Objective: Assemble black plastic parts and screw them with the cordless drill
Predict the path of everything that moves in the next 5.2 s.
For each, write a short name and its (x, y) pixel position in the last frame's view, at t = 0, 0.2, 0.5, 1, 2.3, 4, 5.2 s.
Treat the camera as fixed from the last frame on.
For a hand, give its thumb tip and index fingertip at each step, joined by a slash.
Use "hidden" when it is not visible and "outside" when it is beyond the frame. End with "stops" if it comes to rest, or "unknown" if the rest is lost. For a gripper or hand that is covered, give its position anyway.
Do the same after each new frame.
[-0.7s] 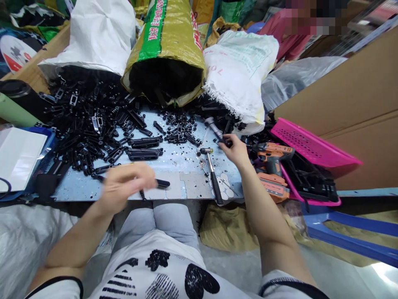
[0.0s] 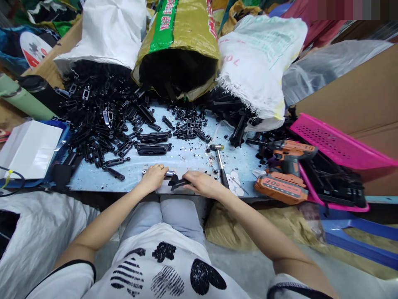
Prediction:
short black plastic link: hidden hidden hidden hidden (148, 185) (146, 177) hidden
long black plastic arm: (183, 184) (184, 183) (186, 182) (186, 178) (187, 179) (186, 181) (174, 183)
left hand: (163, 174)/(169, 171) (170, 180)/(176, 170) (177, 189)/(173, 172) (179, 186)/(176, 170) (141, 171)/(143, 168) (153, 183)/(150, 187) (161, 172)/(154, 177)
right hand: (183, 186)/(185, 181) (181, 188)/(185, 184) (180, 186)/(184, 182) (185, 180)/(187, 173) (177, 176)/(176, 178) (146, 180)/(140, 170) (179, 188)/(190, 182)

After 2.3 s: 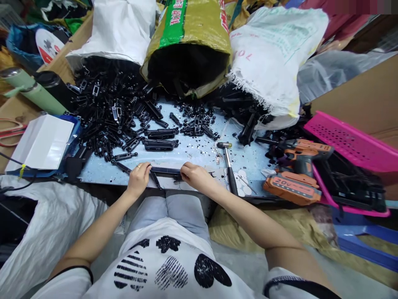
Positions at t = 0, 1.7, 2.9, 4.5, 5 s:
black ribbed plastic body: (165, 172) (162, 173) (165, 175) (159, 151) (159, 151)
short black plastic link: (155, 180) (153, 172) hidden hidden hidden
long black plastic arm: (194, 176) (193, 178) (181, 180) hidden hidden
left hand: (149, 166)/(151, 164) (160, 179)/(157, 183) (169, 168)/(161, 173) unknown
right hand: (184, 173)/(183, 175) (154, 175)/(148, 166) (187, 184)/(197, 179) (179, 100)/(183, 90) (183, 103)/(190, 92)

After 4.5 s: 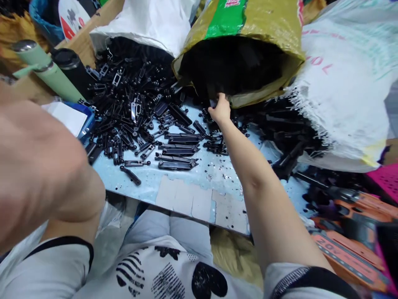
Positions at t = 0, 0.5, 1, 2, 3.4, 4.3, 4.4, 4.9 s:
black ribbed plastic body: (213, 96) (219, 100) (222, 102) (216, 103) (197, 200) (192, 199) (193, 200) (177, 188)
long black plastic arm: hidden hidden hidden hidden hidden hidden (300, 152) (221, 182)
right hand: (209, 105)/(218, 94) (215, 111)/(227, 98) (214, 108)/(224, 93) (214, 114)/(220, 106) (198, 194)/(193, 177) (271, 158)/(276, 153) (296, 150)/(311, 147) (232, 192)/(234, 185)

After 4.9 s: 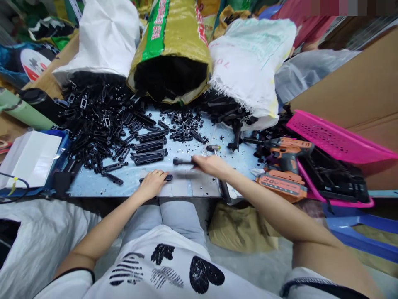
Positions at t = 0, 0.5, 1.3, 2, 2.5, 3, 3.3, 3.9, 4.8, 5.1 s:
black ribbed plastic body: (157, 179) (154, 182) (167, 179) (167, 179) (167, 179) (163, 178) (163, 178) (166, 179) (167, 205) (153, 173)
long black plastic arm: (188, 162) (182, 187) (187, 185) (192, 183) (192, 183) (192, 182) (192, 184) (192, 185) (178, 206) hidden
left hand: (165, 182)/(168, 174) (175, 194)/(170, 177) (190, 140)/(187, 137) (196, 138)/(193, 139) (193, 140)/(193, 143) (150, 161)/(150, 160) (149, 168)/(147, 163) (160, 188)/(162, 178) (161, 223)/(167, 192) (158, 178)/(158, 169)
right hand: (195, 165)/(197, 160) (181, 189)/(184, 185) (186, 187)/(188, 180) (206, 140)/(205, 138) (192, 160)/(191, 157) (179, 183)/(176, 179) (179, 186)/(175, 178) (171, 189)/(173, 172) unknown

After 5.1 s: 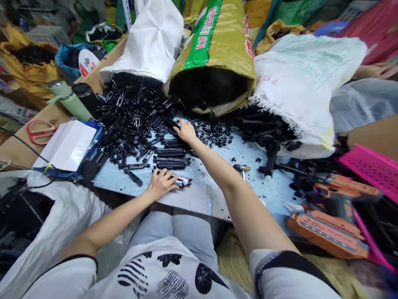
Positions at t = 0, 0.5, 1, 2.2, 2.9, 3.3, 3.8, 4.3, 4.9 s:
black ribbed plastic body: (173, 179) (169, 171) stops
black ribbed plastic body: (173, 123) (187, 133) (199, 191) (192, 197) (189, 194) (178, 189) (178, 190) (179, 193) (200, 196)
short black plastic link: (134, 177) (135, 177) (164, 179) (177, 182) hidden hidden hidden hidden hidden
long black plastic arm: (271, 159) (271, 159) (271, 159) (271, 159) (272, 158) (208, 193) (197, 205) (199, 197) (207, 204)
left hand: (179, 186)/(179, 176) (132, 178)/(137, 169) (166, 182)/(164, 182) (177, 186)/(180, 176) (184, 194)/(193, 192) (184, 193)/(187, 185) (185, 192)/(188, 186) (189, 200)/(187, 187) (242, 159)/(240, 156)
right hand: (175, 128)/(179, 121) (187, 135)/(183, 131) (202, 192)/(204, 178) (184, 187)/(180, 171) (275, 148)/(284, 147) (218, 195)/(206, 190) (200, 209)/(204, 203) (196, 201)/(198, 196) (212, 205)/(214, 199)

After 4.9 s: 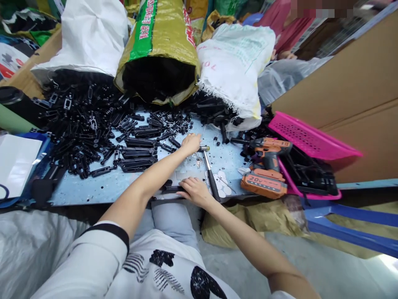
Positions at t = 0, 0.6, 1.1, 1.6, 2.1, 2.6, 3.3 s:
black ribbed plastic body: (160, 184) (160, 184) (149, 186) (149, 187) (151, 186) (147, 186) (147, 187)
left hand: (198, 141)/(198, 139) (144, 166)/(143, 161) (135, 182)/(138, 177) (137, 186)/(144, 181) (138, 186)/(143, 181) (149, 192)/(145, 195) (146, 192)/(141, 195)
right hand: (180, 188)/(183, 183) (199, 151)/(197, 146) (172, 180)/(171, 178) (170, 185)/(166, 181) (172, 194)/(167, 181) (142, 189)/(134, 182) (141, 186)/(136, 179)

